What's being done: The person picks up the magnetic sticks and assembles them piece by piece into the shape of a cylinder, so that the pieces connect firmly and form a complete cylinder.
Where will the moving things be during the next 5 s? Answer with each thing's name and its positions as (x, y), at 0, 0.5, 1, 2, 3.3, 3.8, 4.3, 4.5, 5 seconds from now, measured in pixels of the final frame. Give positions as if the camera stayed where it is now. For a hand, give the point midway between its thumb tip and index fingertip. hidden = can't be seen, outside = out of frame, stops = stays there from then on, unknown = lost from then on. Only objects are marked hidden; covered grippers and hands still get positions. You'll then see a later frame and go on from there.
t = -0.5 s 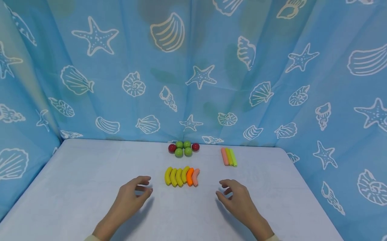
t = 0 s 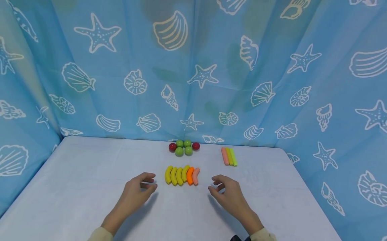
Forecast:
left hand: (161, 178) (166, 176) (169, 173) (171, 171) (166, 172) (163, 165) (166, 156) (168, 153) (172, 149)
right hand: (212, 181) (206, 179) (203, 175) (197, 173) (192, 172) stops

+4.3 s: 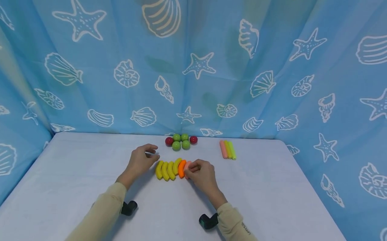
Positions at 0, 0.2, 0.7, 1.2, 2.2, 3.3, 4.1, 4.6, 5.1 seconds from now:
red magnetic ball: (169, 141) (169, 141) (169, 141) (169, 141) (170, 141) (156, 147) (149, 160) (146, 170) (151, 181)
left hand: (163, 151) (165, 148) (169, 144) (172, 141) (175, 140) (163, 145) (155, 157) (153, 166) (158, 178)

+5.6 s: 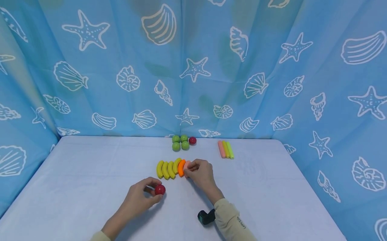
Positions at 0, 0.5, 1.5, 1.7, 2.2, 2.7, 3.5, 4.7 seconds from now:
red magnetic ball: (160, 190) (172, 199) (175, 204) stops
pink curved magnetic stick: (186, 167) (186, 167) (186, 166) (187, 166) (192, 167) (198, 174) (198, 185) (203, 188)
left hand: (167, 188) (179, 196) (182, 201) stops
right hand: (189, 167) (189, 167) (191, 167) (192, 166) (195, 166) (200, 171) (200, 179) (203, 187)

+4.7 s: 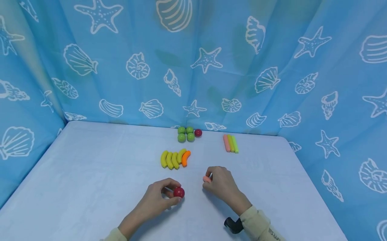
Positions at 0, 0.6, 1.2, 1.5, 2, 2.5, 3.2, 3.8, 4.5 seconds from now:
red magnetic ball: (179, 193) (179, 193) (182, 194) (183, 195) (187, 196) (188, 197) (190, 197) stops
pink curved magnetic stick: (207, 180) (208, 180) (211, 178) (207, 183) (203, 187) (202, 189) (206, 190) stops
left hand: (185, 190) (185, 191) (187, 192) (189, 192) (192, 193) (193, 195) (196, 195) stops
right hand: (207, 179) (207, 177) (211, 170) (209, 174) (207, 179) (205, 183) (201, 189) stops

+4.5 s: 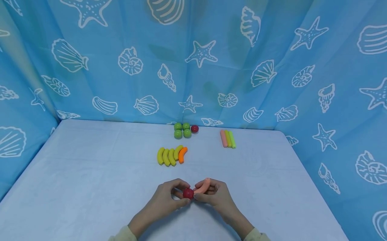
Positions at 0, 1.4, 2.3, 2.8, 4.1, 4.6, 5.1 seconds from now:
left hand: (194, 191) (162, 163) (162, 151) (163, 150) (164, 151) (161, 153) (160, 154)

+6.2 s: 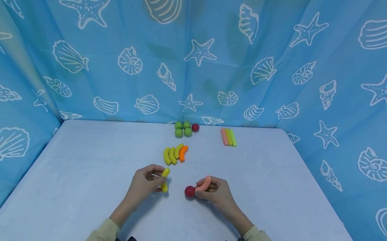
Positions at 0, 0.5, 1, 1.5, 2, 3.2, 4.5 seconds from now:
red magnetic ball: (190, 192) (190, 192) (190, 192) (187, 194) (180, 199) (176, 201) (170, 202)
pink curved magnetic stick: (205, 185) (205, 185) (204, 186) (202, 188) (197, 198) (191, 209) (179, 217)
yellow curved magnetic stick: (164, 180) (170, 183) (173, 184) (174, 185) (171, 185) (174, 184) (177, 185)
left hand: (170, 172) (175, 175) (177, 176) (178, 177) (176, 177) (180, 177) (178, 198)
right hand: (199, 184) (199, 185) (198, 185) (197, 188) (192, 195) (192, 205) (179, 212)

